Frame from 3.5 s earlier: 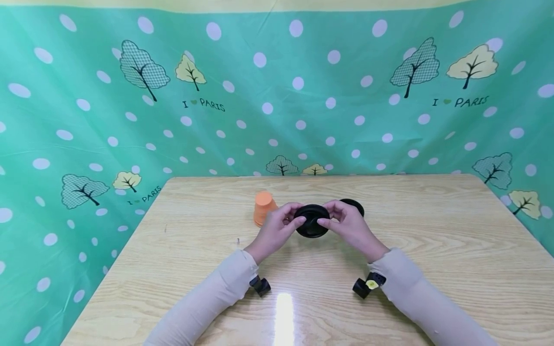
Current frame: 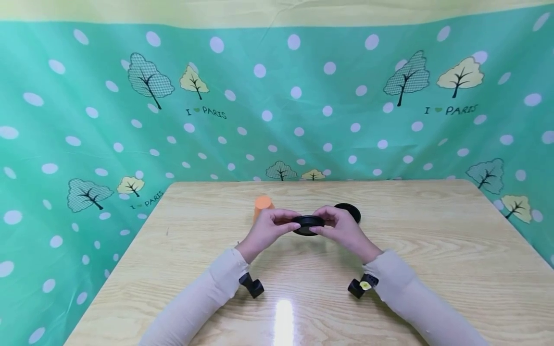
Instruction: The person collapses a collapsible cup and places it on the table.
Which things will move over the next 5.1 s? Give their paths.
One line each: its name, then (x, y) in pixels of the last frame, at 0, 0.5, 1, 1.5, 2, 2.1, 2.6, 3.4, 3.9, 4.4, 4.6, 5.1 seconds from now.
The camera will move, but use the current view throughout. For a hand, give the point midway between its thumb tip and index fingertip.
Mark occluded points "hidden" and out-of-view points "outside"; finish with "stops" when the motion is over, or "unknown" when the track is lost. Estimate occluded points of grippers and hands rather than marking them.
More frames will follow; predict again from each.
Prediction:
black collapsible cup: (307, 225) (306, 224) (305, 224) (306, 222) (308, 218) (308, 218) (309, 217) (307, 219) (306, 217) (306, 212) (303, 213) (299, 210)
left hand: (298, 222) (297, 224) (297, 226) (295, 231) (295, 228) (295, 227) (292, 215) (298, 222) (297, 219) (283, 208) (271, 202) (261, 199)
right hand: (308, 224) (307, 222) (306, 217) (304, 218) (307, 215) (308, 214) (308, 214) (306, 220) (305, 218) (304, 213) (301, 213) (297, 210)

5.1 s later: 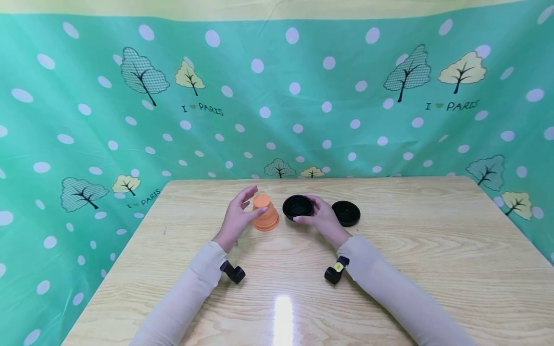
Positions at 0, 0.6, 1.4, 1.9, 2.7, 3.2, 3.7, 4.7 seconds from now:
orange collapsible cup: (265, 212) (265, 212) (266, 212) (266, 213) (272, 214) (278, 215) (283, 215) (294, 214)
left hand: (259, 197) (261, 201) (261, 202) (260, 202) (267, 202) (276, 204) (284, 210) (288, 218)

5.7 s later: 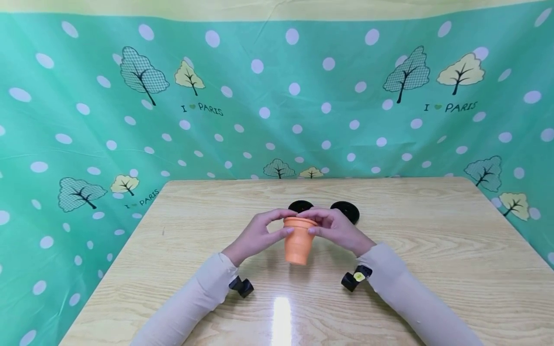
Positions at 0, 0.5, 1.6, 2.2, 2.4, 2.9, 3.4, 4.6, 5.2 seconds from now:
orange collapsible cup: (299, 239) (300, 240) (299, 230) (297, 230) (296, 230) (294, 237) (296, 238) (294, 227) (293, 238)

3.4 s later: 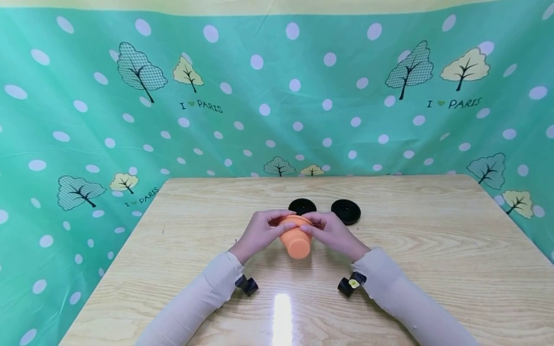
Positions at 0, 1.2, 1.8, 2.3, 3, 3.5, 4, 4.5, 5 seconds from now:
orange collapsible cup: (296, 236) (294, 226) (293, 237) (296, 228) (295, 225) (294, 235) (294, 231) (295, 227) (294, 235)
left hand: (293, 220) (287, 216) (290, 221) (285, 211) (285, 213) (291, 219) (285, 212) (286, 214) (290, 221)
right hand: (296, 225) (300, 217) (296, 226) (301, 219) (302, 216) (295, 226) (297, 226) (300, 221) (296, 225)

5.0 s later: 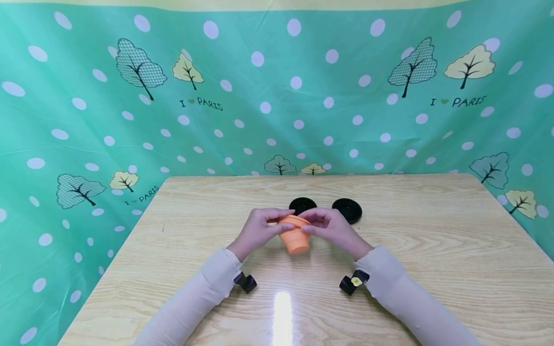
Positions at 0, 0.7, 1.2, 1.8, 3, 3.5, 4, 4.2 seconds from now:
orange collapsible cup: (295, 235) (298, 229) (298, 230) (294, 230) (295, 227) (296, 229) (298, 223) (300, 221)

